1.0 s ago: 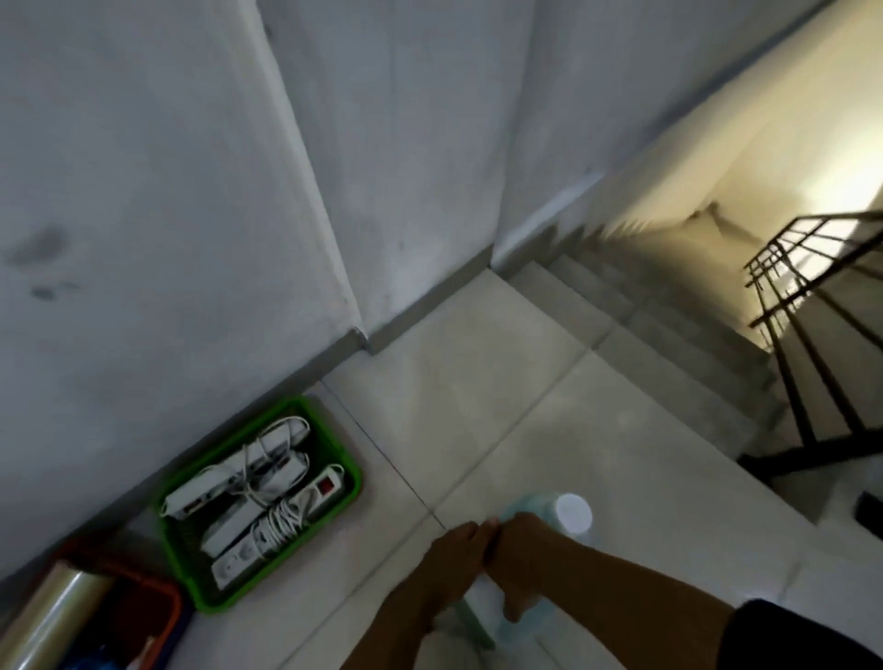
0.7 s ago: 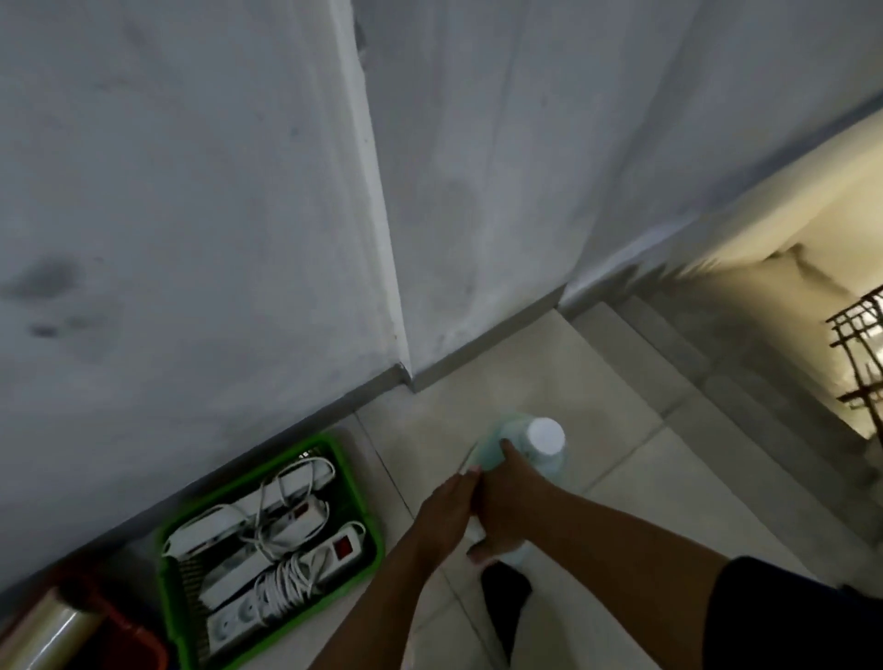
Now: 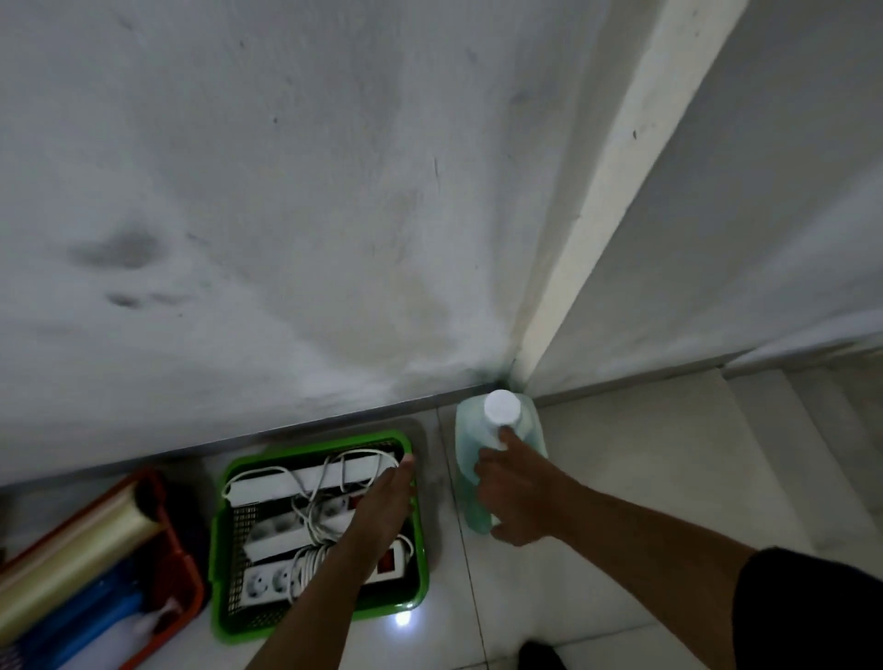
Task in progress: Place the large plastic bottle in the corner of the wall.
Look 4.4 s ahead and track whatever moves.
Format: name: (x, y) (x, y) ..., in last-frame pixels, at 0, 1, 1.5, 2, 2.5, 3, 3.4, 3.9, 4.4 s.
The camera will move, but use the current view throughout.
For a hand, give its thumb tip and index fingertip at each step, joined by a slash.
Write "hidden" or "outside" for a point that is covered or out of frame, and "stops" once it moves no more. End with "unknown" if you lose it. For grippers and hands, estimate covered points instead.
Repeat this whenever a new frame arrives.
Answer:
large plastic jug of green liquid: (497, 459) (486, 437) (473, 433) (462, 431) (442, 460) (443, 458) (443, 458) hidden hidden
green basket of power strips: (319, 536) (319, 536) (319, 536) (319, 536) (319, 536) (317, 542) (304, 533) (297, 535) (297, 535)
red basket with tape rolls and bottles: (94, 580) (94, 580) (94, 580) (94, 580) (94, 580) (94, 580) (94, 580) (66, 653) (96, 597)
left hand: (407, 453)/(421, 473) (356, 458)/(372, 475) (379, 470)/(386, 485) (451, 457)/(412, 398) (363, 517)/(353, 467) (269, 622)/(272, 609) (272, 610)/(272, 579) outside/(135, 661) outside/(108, 636)
right hand: (508, 530)/(503, 497) (480, 425)/(504, 423) (462, 431)/(468, 405) (465, 391)/(460, 380) (420, 476)/(428, 443) (347, 612)/(354, 601) (307, 597)/(316, 571) (174, 668)/(185, 632) (135, 646)/(158, 612)

